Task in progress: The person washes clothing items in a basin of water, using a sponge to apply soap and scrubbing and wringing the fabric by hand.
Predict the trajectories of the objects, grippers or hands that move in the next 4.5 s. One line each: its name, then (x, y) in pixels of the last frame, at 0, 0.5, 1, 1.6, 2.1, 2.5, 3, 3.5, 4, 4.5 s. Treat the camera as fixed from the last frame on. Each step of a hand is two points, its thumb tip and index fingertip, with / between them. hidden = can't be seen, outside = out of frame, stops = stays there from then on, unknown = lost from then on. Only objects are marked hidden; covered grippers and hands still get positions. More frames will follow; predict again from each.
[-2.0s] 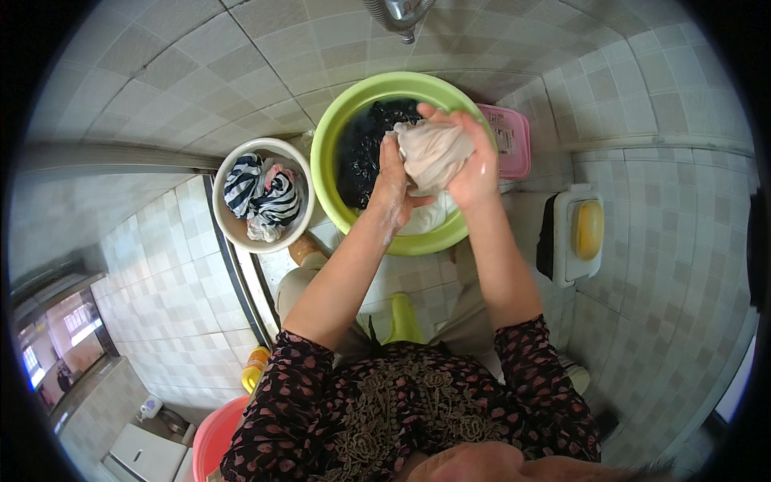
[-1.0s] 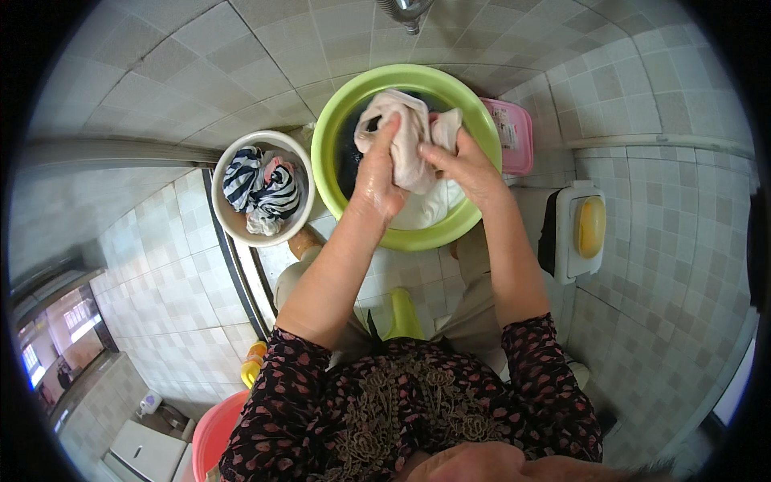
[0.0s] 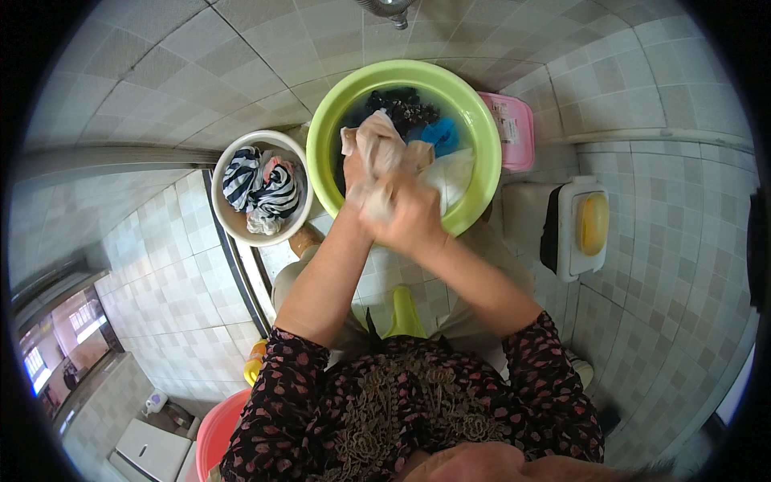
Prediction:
pale beige garment: (383, 154) (444, 130) (419, 144) (430, 154) (444, 140) (402, 152) (430, 139) (413, 145) (411, 144) (408, 151)
left hand: (403, 139)/(401, 139) (361, 112)/(411, 118) (406, 144)/(424, 137) (388, 117)/(428, 114) (398, 120)/(415, 116) (372, 111)/(393, 108) (368, 108)/(398, 109) (390, 135)/(401, 141) (395, 133)/(414, 135) (386, 115)/(417, 116)
right hand: (371, 189)/(386, 176) (490, 103)/(475, 101) (392, 172)/(404, 162) (472, 115)/(445, 111) (511, 101)/(492, 96) (429, 170)/(422, 144) (477, 114)/(471, 108) (403, 127)/(416, 131) (395, 155)/(404, 149) (418, 113)/(403, 116)

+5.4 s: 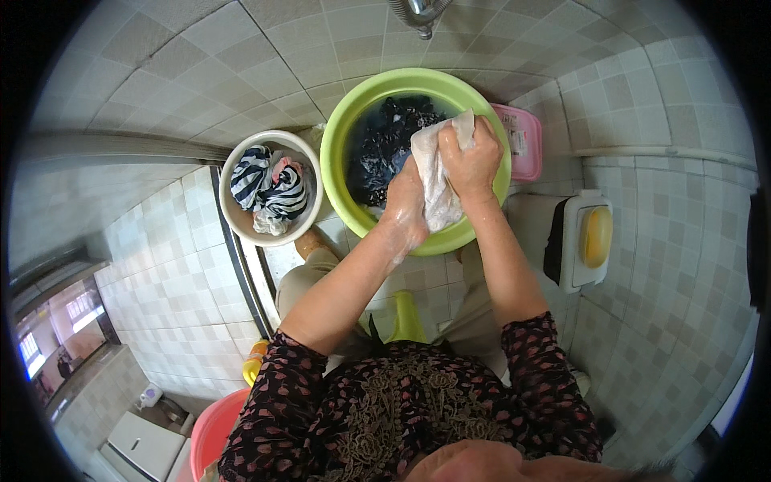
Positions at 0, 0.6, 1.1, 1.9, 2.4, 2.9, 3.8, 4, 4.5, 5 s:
pale beige garment: (436, 171) (395, 166) (440, 171) (418, 153) (411, 170) (387, 184) (423, 153) (415, 156) (441, 154) (418, 158)
left hand: (411, 145)/(431, 144) (386, 135)/(399, 137) (424, 132)/(448, 132) (396, 137)/(414, 144) (405, 139)/(415, 144) (405, 150)/(411, 155) (376, 120)/(407, 115) (359, 119)/(397, 111) (408, 126)/(426, 126) (402, 145)/(416, 152)
right hand: (426, 143)/(444, 136) (394, 189)/(404, 159) (459, 122)/(445, 118) (398, 164)/(418, 149) (391, 190)/(404, 173) (376, 212)/(389, 188) (472, 118)/(474, 102) (460, 127)/(435, 126) (456, 148)/(454, 128) (415, 154)/(425, 151)

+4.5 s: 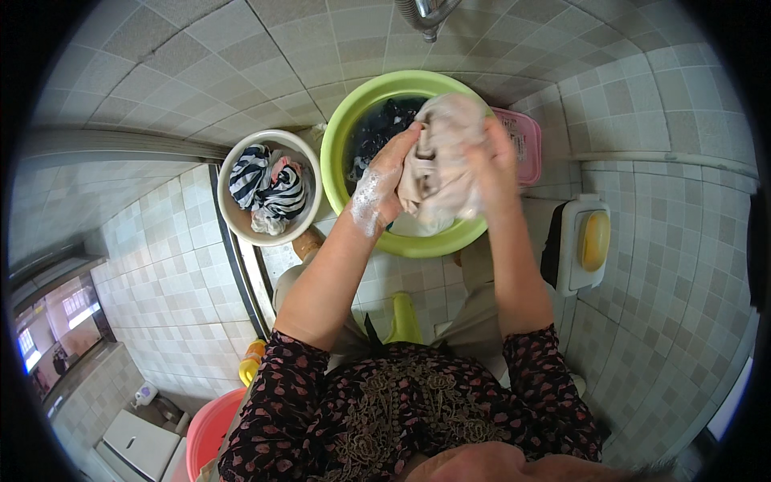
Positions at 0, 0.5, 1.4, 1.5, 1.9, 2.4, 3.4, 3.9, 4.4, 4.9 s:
pale beige garment: (442, 157) (419, 160) (432, 158) (433, 157) (433, 159) (435, 160) (410, 150) (430, 157) (436, 150) (416, 157)
left hand: (410, 127)/(427, 128) (402, 147)/(416, 154) (391, 118)/(418, 121) (385, 119)/(413, 120) (387, 120)/(412, 119) (387, 121)/(411, 121) (375, 120)/(393, 103) (407, 132)/(428, 122) (398, 118)/(422, 118) (377, 132)/(393, 129)
right hand: (457, 150)/(455, 131) (416, 156)/(426, 153) (476, 131)/(461, 104) (478, 131)/(462, 105) (478, 134)/(460, 109) (480, 135)/(462, 111) (472, 119)/(436, 120) (481, 117)/(440, 113) (483, 125)/(473, 108) (432, 191)/(423, 158)

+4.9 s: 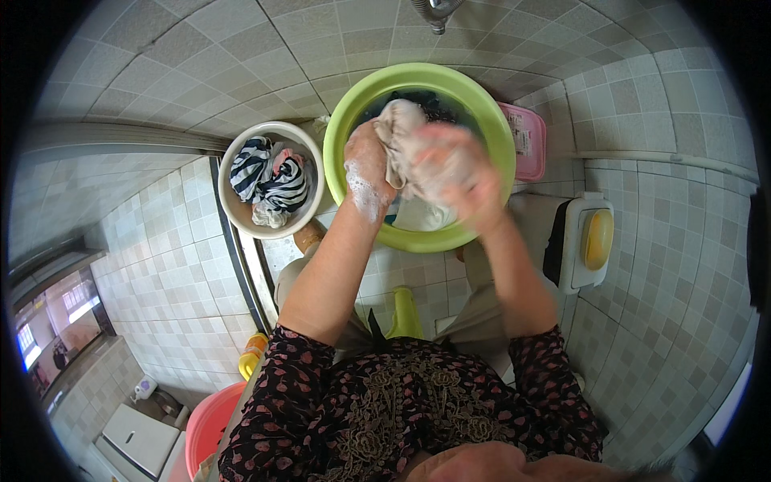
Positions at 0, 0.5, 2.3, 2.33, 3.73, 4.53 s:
pale beige garment: (416, 151) (395, 162) (442, 152) (444, 151) (416, 168) (451, 147)
left hand: (376, 125)/(392, 122) (389, 136)/(397, 139) (411, 132)/(432, 129) (407, 127)/(430, 124) (414, 148)/(418, 146) (415, 121)/(449, 137)
right hand: (433, 185)/(424, 151) (385, 196)/(397, 178) (479, 112)/(469, 101) (492, 109)/(477, 97) (409, 157)/(421, 140) (487, 113)/(472, 98)

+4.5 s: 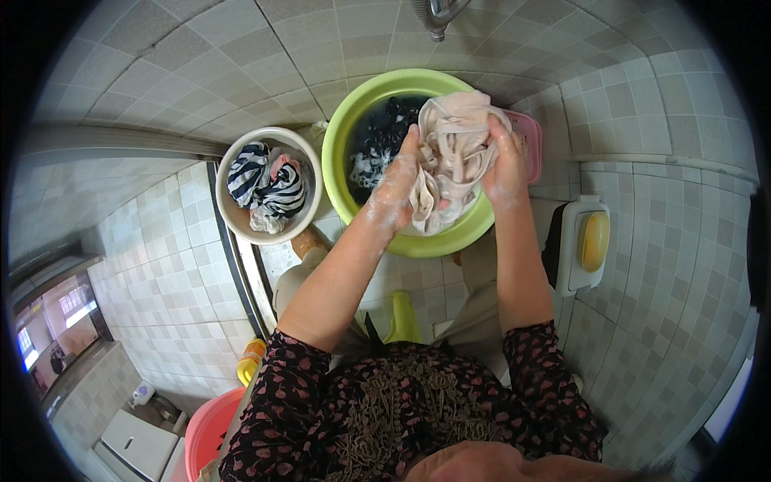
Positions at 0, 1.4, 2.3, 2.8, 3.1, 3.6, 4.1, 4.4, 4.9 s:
pale beige garment: (453, 154) (413, 147) (407, 141) (375, 163) (426, 161) (408, 145) (450, 147) (398, 172) (396, 170)
left hand: (419, 128)/(451, 144) (389, 118)/(410, 127) (397, 132)/(396, 121) (382, 144)/(404, 134) (408, 144)/(433, 142) (369, 114)/(400, 116) (396, 121)/(434, 133) (390, 136)/(406, 144) (382, 145)/(401, 147)
right hand: (489, 122)/(474, 106) (423, 168)/(412, 167) (410, 175)/(427, 159) (371, 193)/(394, 188) (443, 127)/(457, 112) (421, 172)/(423, 140) (464, 137)/(460, 113) (375, 230)/(390, 217) (383, 206)/(388, 186)

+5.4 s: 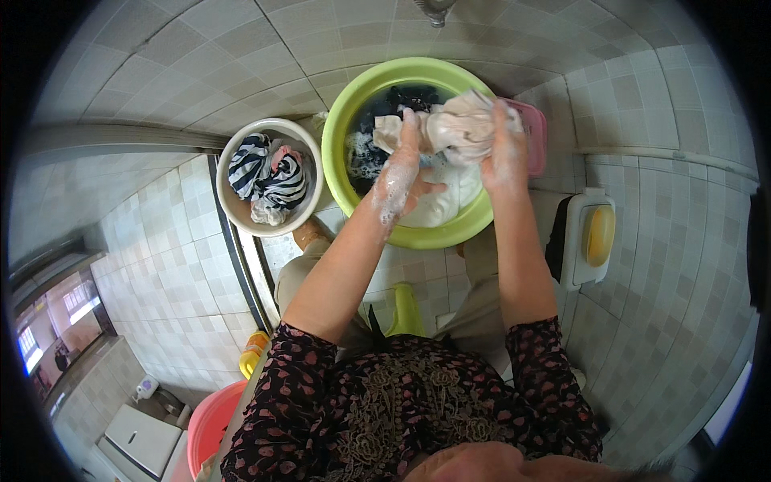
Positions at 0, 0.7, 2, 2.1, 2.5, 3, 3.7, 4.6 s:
pale beige garment: (455, 129) (393, 164) (412, 168) (425, 162) (400, 150) (403, 144) (382, 146) (414, 157)
left hand: (409, 112)/(431, 130) (396, 153)/(409, 148) (399, 156)/(395, 150) (411, 145)/(400, 138) (363, 116)/(392, 122) (381, 134)/(394, 139) (376, 124)/(395, 127) (396, 117)/(420, 126)
right hand: (490, 102)/(480, 100) (379, 192)/(397, 173) (421, 166)/(424, 167) (436, 162)/(439, 158) (395, 168)/(396, 149) (406, 125)/(416, 122) (371, 168)/(378, 170) (405, 154)/(409, 145)

